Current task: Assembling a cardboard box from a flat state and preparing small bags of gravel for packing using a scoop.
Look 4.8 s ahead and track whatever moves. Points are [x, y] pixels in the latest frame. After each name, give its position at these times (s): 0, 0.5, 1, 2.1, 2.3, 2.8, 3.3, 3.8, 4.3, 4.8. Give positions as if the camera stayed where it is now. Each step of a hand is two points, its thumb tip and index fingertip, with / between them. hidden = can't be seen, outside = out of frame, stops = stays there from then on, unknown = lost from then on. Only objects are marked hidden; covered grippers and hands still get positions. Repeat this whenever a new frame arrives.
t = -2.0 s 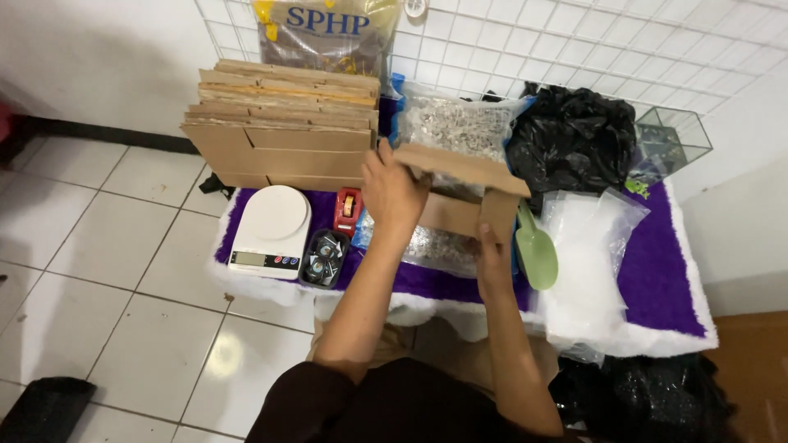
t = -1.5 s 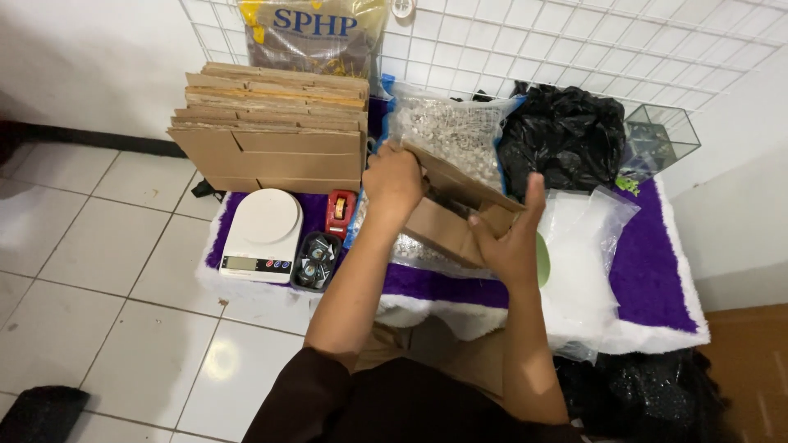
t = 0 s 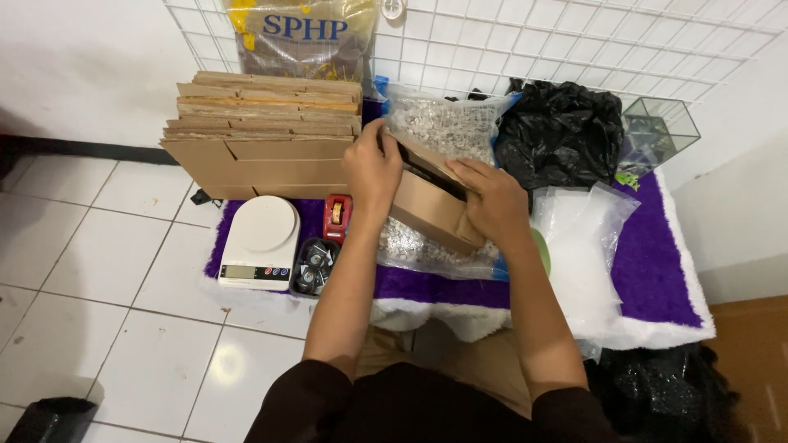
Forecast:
small brown cardboard box: [431, 197] [426, 196] [424, 193] [420, 213] [430, 213] [462, 203] [455, 194] [465, 197] stops
left hand: [383, 137]/[383, 122] [383, 131]/[386, 120] [390, 139]/[390, 122] [393, 176]/[390, 156] [394, 175]/[387, 156] [412, 182]/[405, 158] [391, 185]/[383, 150] [399, 188]/[385, 146] [389, 186]/[382, 146] [413, 196]/[383, 143]
right hand: [473, 183]/[447, 165] [472, 184]/[447, 167] [449, 183]/[442, 169] [408, 212]/[414, 178] [475, 206]/[497, 174] [534, 224]/[548, 191] [530, 216]/[535, 174] [544, 217]/[548, 165] [543, 221]/[546, 171] [544, 219]/[556, 170]

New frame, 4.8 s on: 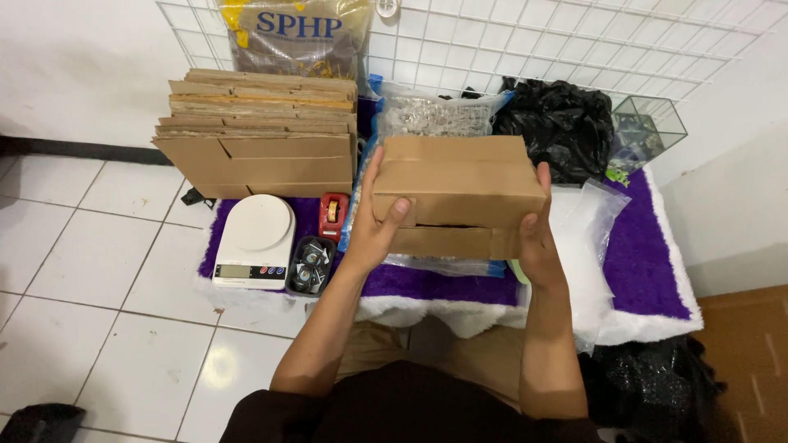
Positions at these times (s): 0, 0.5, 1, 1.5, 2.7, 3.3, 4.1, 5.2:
small brown cardboard box: [457, 197] [463, 198] [463, 196] [461, 196] [442, 179] [441, 177] [439, 171] [442, 189]
left hand: [407, 194]/[377, 143] [391, 186]/[383, 145] [398, 185]/[390, 147] [386, 182]/[388, 147] [399, 190]/[379, 157] [392, 162]/[389, 136] [431, 137]/[430, 130] [422, 152]/[419, 158]
right hand: [537, 215]/[547, 168] [543, 211]/[550, 169] [524, 209]/[546, 169] [529, 206]/[540, 166] [472, 227]/[511, 170] [464, 218]/[478, 183] [456, 218]/[447, 212] [423, 226]/[438, 214]

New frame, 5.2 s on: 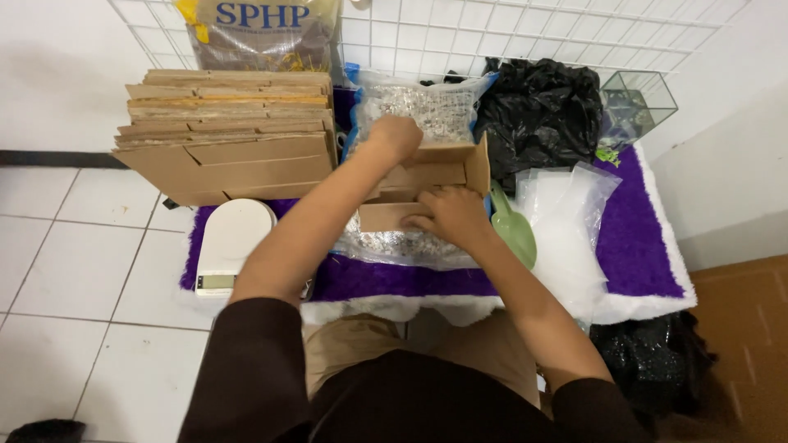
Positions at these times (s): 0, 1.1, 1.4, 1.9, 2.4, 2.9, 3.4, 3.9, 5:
small brown cardboard box: [427, 182] [410, 181] [425, 185] [423, 181] [420, 182] [422, 176] stops
left hand: [405, 143]/[403, 149] [392, 155]/[387, 141] [425, 220]/[408, 149] [391, 230]/[396, 155] [398, 192]/[350, 140] [393, 189]/[362, 137] [346, 197]/[325, 152] [317, 287]/[262, 273] [392, 246]/[382, 235]
right hand: [410, 222]/[425, 208] [420, 177]/[428, 161] [436, 173]/[466, 142] [478, 168]/[493, 125] [469, 177]/[479, 145] [472, 158]/[484, 142] [497, 154]/[516, 129] [530, 208]/[540, 189] [497, 234]/[508, 214]

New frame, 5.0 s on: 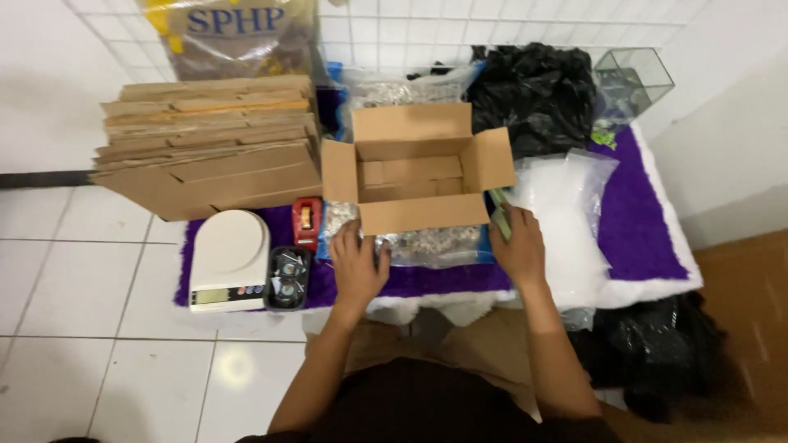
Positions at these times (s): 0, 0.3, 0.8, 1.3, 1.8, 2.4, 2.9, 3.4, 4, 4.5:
small brown cardboard box: [415, 169] [415, 169] [415, 169] [417, 151] [415, 74] [412, 75] [412, 74] [412, 74] [411, 72] [531, 82]
small clear plastic bag: [581, 202] [581, 202] [595, 193] [602, 199] [601, 195] [603, 191] [631, 175] [438, 209] [405, 212] [407, 217]
left hand: [385, 246]/[375, 235] [399, 250]/[379, 218] [385, 240]/[358, 230] [384, 183]/[390, 176] [387, 100]/[396, 95] [389, 98]/[395, 98] [381, 119]/[417, 77] [410, 256]/[416, 247] [378, 257]/[383, 253] [381, 259]/[386, 258]
right hand: [492, 227]/[503, 206] [547, 209]/[561, 192] [607, 212]/[608, 214] [615, 221]/[615, 220] [612, 219]/[610, 219] [615, 216]/[613, 217] [649, 191]/[650, 197] [471, 223]/[478, 219] [474, 98]/[466, 84] [587, 130]/[583, 118]

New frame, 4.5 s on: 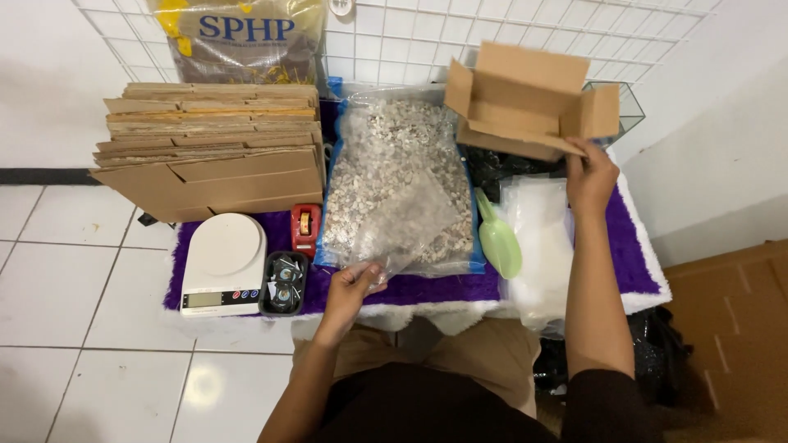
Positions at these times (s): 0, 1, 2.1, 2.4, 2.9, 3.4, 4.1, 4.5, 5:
small brown cardboard box: [523, 105] [539, 134] stops
small clear plastic bag: [404, 225] [414, 242] [381, 227] [376, 227] [415, 233] [442, 246] [421, 231] [408, 236] [411, 235]
left hand: [376, 266]/[381, 265] [361, 265]/[376, 262] [419, 277]/[418, 273] [417, 265]/[415, 258] [422, 280]/[415, 257] [405, 258]/[407, 263] [403, 253]/[409, 237] [389, 245]/[387, 246] [403, 258]/[404, 249]
right hand: [571, 151]/[567, 140] [525, 215]/[550, 185] [410, 269]/[415, 233] [434, 256]/[455, 219] [451, 240]/[447, 234] [450, 256]/[458, 264] [426, 248]/[422, 240] [430, 239]/[423, 238] [424, 245]/[417, 242]

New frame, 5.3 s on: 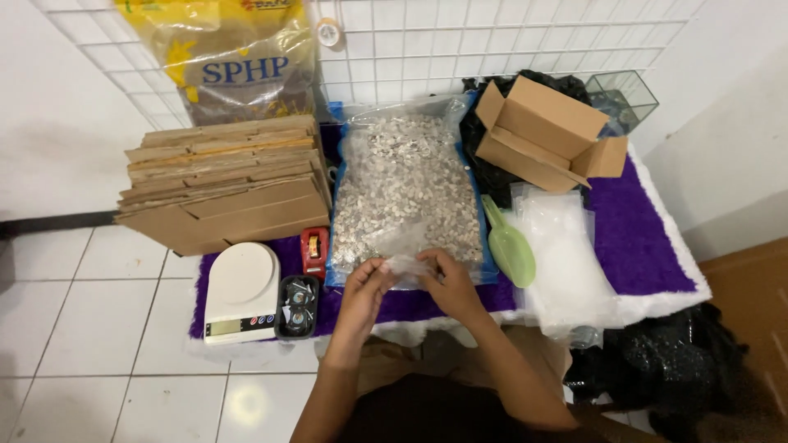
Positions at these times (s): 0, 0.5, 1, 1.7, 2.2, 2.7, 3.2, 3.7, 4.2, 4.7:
small clear plastic bag: [405, 256] [423, 270] [413, 250] [421, 239] [424, 245] [414, 236] [427, 249] [412, 227] [423, 239] [415, 231]
left hand: [386, 263]/[392, 265] [418, 294]/[405, 287] [400, 263]/[391, 244] [403, 257]/[409, 245] [421, 258]/[410, 255] [386, 239]/[382, 236] [413, 258]/[404, 254] [402, 237]/[386, 220] [407, 252]/[403, 269] [397, 242]/[396, 232]
right hand: [424, 272]/[417, 260] [441, 270]/[440, 276] [429, 261]/[433, 263] [434, 243]/[435, 245] [435, 258]/[440, 262] [442, 245]/[440, 244] [449, 260]/[457, 257] [431, 227]/[434, 226] [439, 228]/[446, 235] [419, 249]/[435, 209]

